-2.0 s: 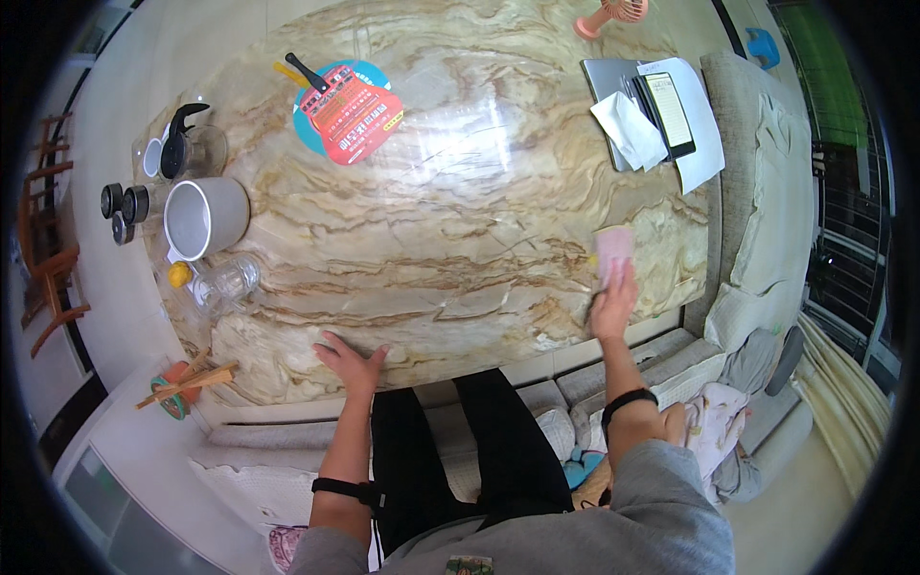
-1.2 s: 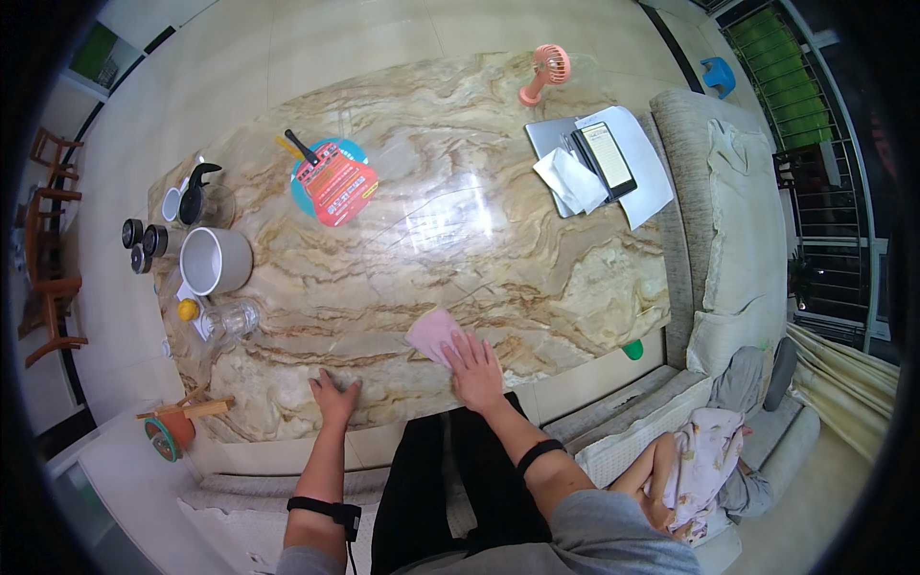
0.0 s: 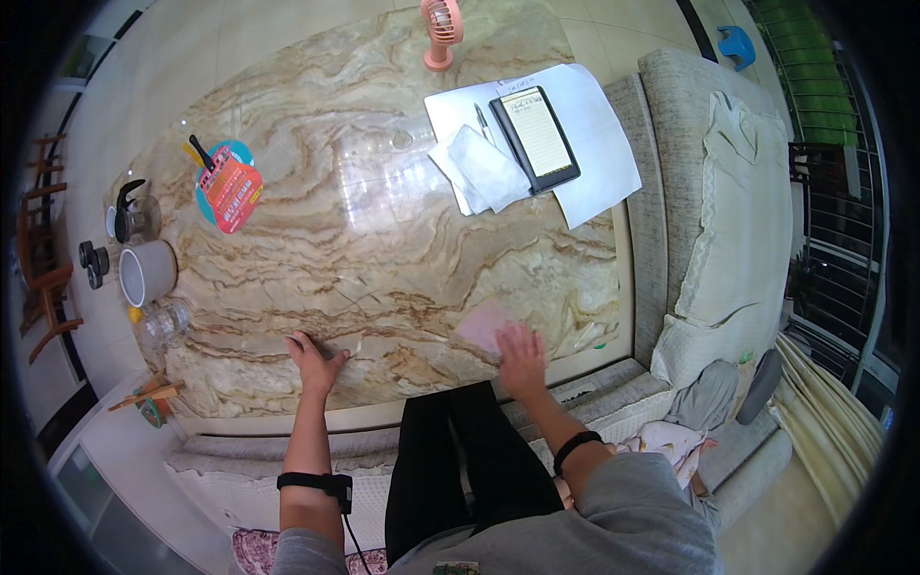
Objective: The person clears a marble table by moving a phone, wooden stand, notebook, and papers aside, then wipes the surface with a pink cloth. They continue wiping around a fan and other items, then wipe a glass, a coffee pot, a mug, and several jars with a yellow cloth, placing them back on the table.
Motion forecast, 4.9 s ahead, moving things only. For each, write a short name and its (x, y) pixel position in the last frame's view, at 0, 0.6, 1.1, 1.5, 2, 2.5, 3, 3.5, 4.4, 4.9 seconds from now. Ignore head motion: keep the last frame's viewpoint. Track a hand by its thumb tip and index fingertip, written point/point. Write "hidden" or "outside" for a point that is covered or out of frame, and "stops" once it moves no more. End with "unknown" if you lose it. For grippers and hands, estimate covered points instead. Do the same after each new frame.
pink cloth: (487, 326) (610, 267) (458, 291) (595, 255) (598, 307) (486, 285) (339, 178) (266, 229) (203, 233) (171, 262)
left hand: (347, 355)/(294, 331) (353, 353)/(295, 329) (355, 355)/(296, 328) (357, 356)/(298, 330) (356, 358)/(298, 331) (354, 358)/(298, 331) (340, 346)/(282, 320) (347, 341)/(289, 319) (286, 368)/(237, 340) (286, 369)/(240, 340)
right hand: (506, 358)/(498, 333) (585, 292)/(611, 275) (457, 326)/(464, 293) (584, 284)/(603, 263) (568, 315)/(599, 312) (471, 325)/(490, 292) (387, 220)/(395, 179) (326, 260)/(308, 233) (345, 208)/(332, 188) (252, 170)/(278, 137)

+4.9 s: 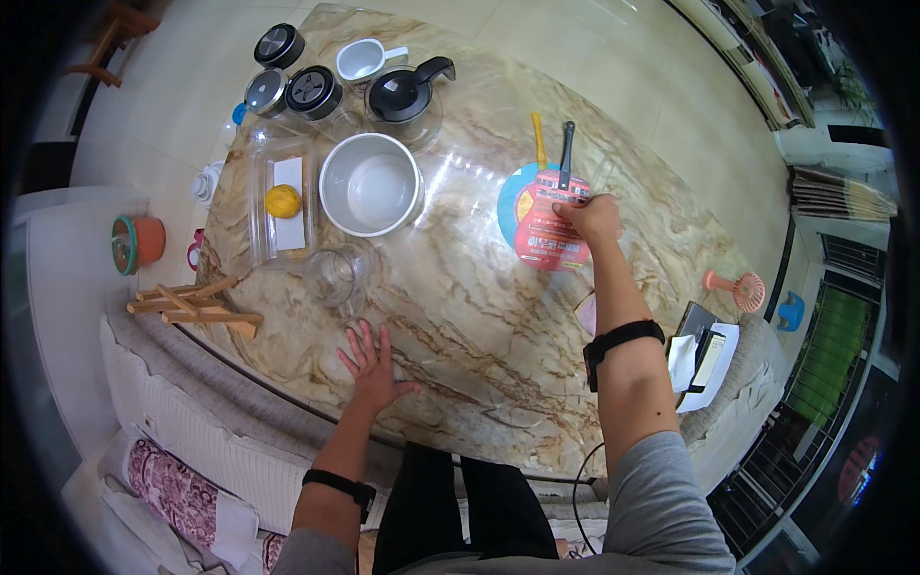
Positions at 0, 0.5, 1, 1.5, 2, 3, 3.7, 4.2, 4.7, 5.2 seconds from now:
pink cloth: (586, 312) (586, 312) (586, 312) (586, 312) (586, 312) (567, 302) (504, 215) (520, 101) (670, 191) (569, 278)
red and blue paddle fans: (546, 217) (538, 220) (532, 220) (524, 224) (455, 311) (409, 347) stops
left hand: (419, 389)/(378, 325) (416, 387)/(374, 323) (415, 387)/(375, 322) (417, 388)/(376, 322) (418, 384)/(367, 323) (434, 333)/(410, 301) (438, 341)/(414, 311) (435, 342)/(411, 312) (429, 339)/(405, 309) (421, 336)/(396, 305)
right hand: (556, 211)/(591, 208) (533, 210)/(584, 193) (525, 208)/(567, 189) (517, 214)/(560, 183) (492, 291)/(498, 277) (533, 319)/(512, 293) (480, 263)/(447, 252) (506, 111)/(489, 84) (658, 192)/(678, 185) (515, 305)/(505, 275)

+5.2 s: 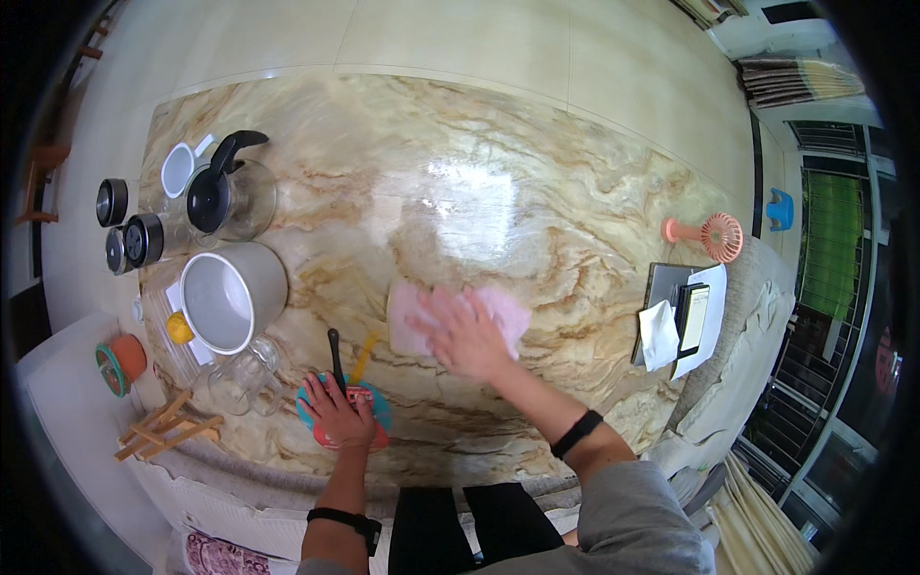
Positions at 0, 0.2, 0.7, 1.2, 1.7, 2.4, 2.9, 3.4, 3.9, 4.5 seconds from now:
pink cloth: (457, 316) (481, 309) (609, 202) (537, 348) (519, 316) (589, 398) (527, 432) (542, 443) stops
stack of laptop, papers and e-reader: (681, 318) (681, 318) (681, 318) (681, 318) (681, 318) (681, 318) (681, 318) (664, 304) (665, 309) (660, 315)
left hand: (358, 394)/(324, 372) (356, 394)/(322, 372) (349, 390)/(316, 369) (348, 388)/(314, 366) (350, 383)/(311, 363) (352, 375)/(309, 345) (490, 414)/(473, 384) (594, 382)/(575, 362) (609, 348)/(590, 330) (615, 335)/(606, 323)
right hand: (432, 342)/(411, 314) (464, 330)/(442, 308) (589, 207)/(604, 181) (515, 360)/(514, 330) (481, 317)/(489, 284) (574, 406)/(592, 386) (538, 435)/(536, 422) (708, 323)/(714, 312) (694, 314)/(690, 312) (684, 323)/(684, 321)

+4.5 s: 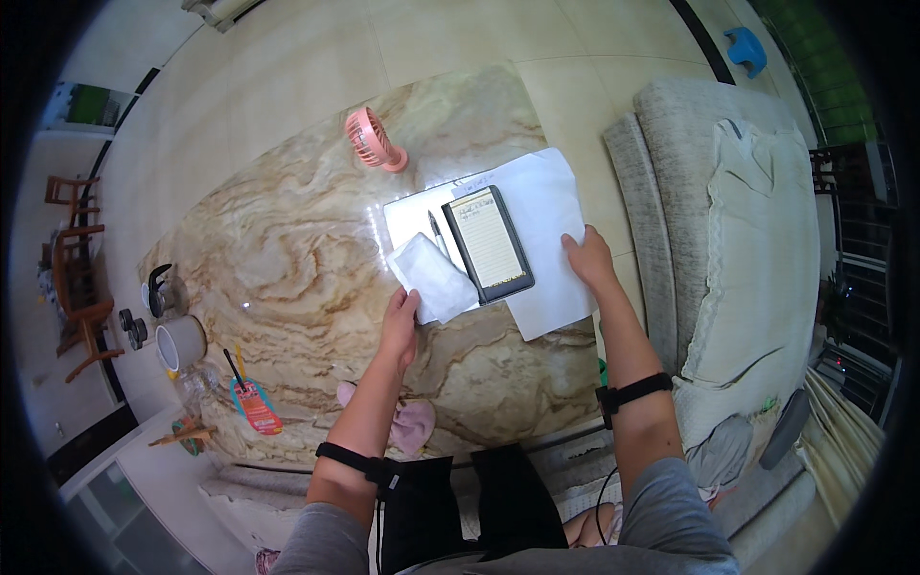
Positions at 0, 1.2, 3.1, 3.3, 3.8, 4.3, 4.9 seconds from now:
pink cloth: (402, 421) (402, 421) (480, 403) (501, 347) (475, 210) (547, 313) (558, 370)
stack of laptop, papers and e-reader: (487, 246) (361, 331) (337, 327) stops
left hand: (419, 293)/(421, 282) (318, 365)/(315, 351) (288, 352)/(294, 346) (311, 384)/(305, 375) (406, 394)/(344, 397) (405, 392)/(343, 394) unknown
right hand: (563, 237)/(579, 234) (429, 326)/(447, 319) (462, 410)/(454, 391) (476, 359)/(464, 340) (455, 224)/(439, 203) (523, 342)/(529, 306) (530, 390)/(536, 360)

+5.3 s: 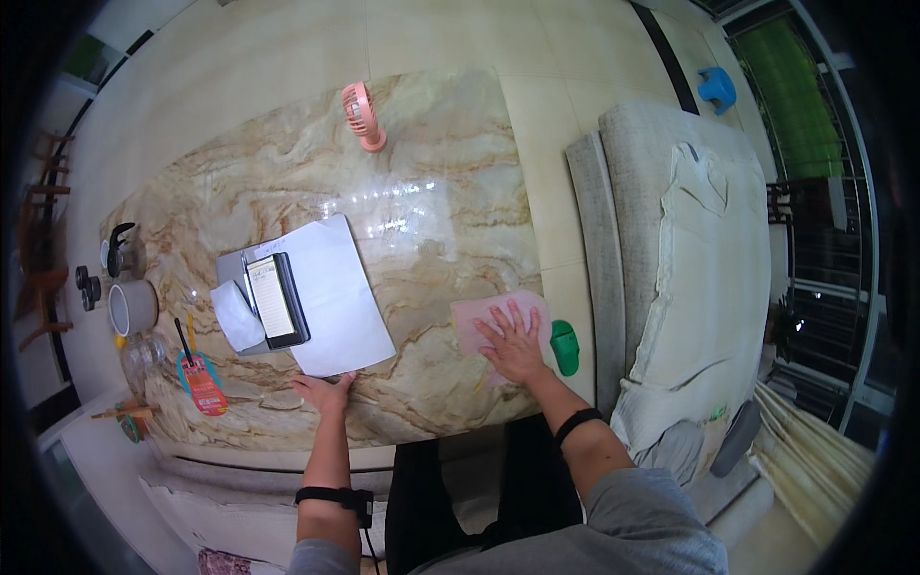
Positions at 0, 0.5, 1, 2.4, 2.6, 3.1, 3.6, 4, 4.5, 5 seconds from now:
pink cloth: (497, 323) (488, 278) (490, 269) (451, 128) (440, 109) (443, 102) (442, 103) (424, 161) (313, 134) (466, 100)
small pink electric fan: (362, 115) (362, 115) (362, 115) (362, 115) (362, 115) (366, 132) (371, 139) (383, 220) (389, 229) (394, 209)
left hand: (352, 374)/(294, 378) (464, 337)/(423, 364) (497, 334)/(444, 348) (458, 290)/(415, 332) (425, 208)/(374, 235) (401, 154)/(349, 172) (389, 156)/(382, 153) (403, 222)/(393, 223) (411, 227)/(394, 229) (415, 211)/(398, 212)
right hand: (482, 351)/(476, 321) (481, 310)/(463, 282) (482, 298)/(461, 273) (453, 159)/(426, 140) (435, 134)/(413, 118) (439, 124)/(427, 110) (439, 125)/(428, 113) (437, 181)/(416, 188) (322, 152)/(298, 154) (473, 112)/(449, 103)

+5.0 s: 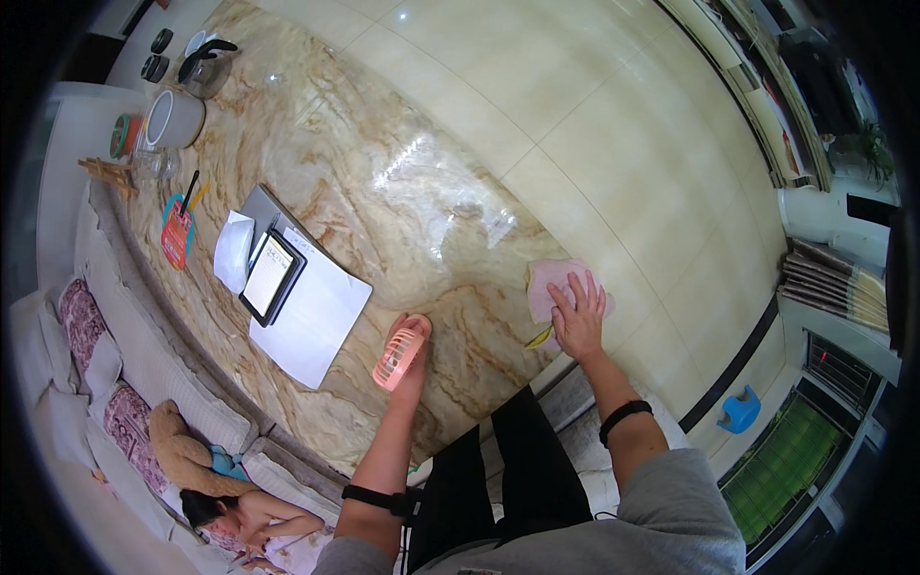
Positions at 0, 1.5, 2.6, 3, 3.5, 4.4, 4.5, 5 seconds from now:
pink cloth: (562, 295) (652, 386) (752, 181) (665, 41) outside (290, 112) (271, 101) (288, 44)
small pink electric fan: (401, 354) (409, 408) (543, 194) (502, 153) (525, 143) (411, 115) (399, 105) (322, 33)
left hand: (425, 336)/(415, 321) (441, 365)/(437, 361) (553, 192)/(541, 185) (514, 148)/(496, 147) (520, 129)/(506, 141) (417, 101)/(410, 114) (405, 94)/(399, 109) (336, 33)/(328, 45)
right hand: (554, 308)/(549, 282) (664, 371)/(661, 379) (744, 164)/(746, 169) (676, 45)/(664, 36) outside (318, 117)/(288, 131) (296, 106)/(269, 118) (308, 35)/(288, 50)

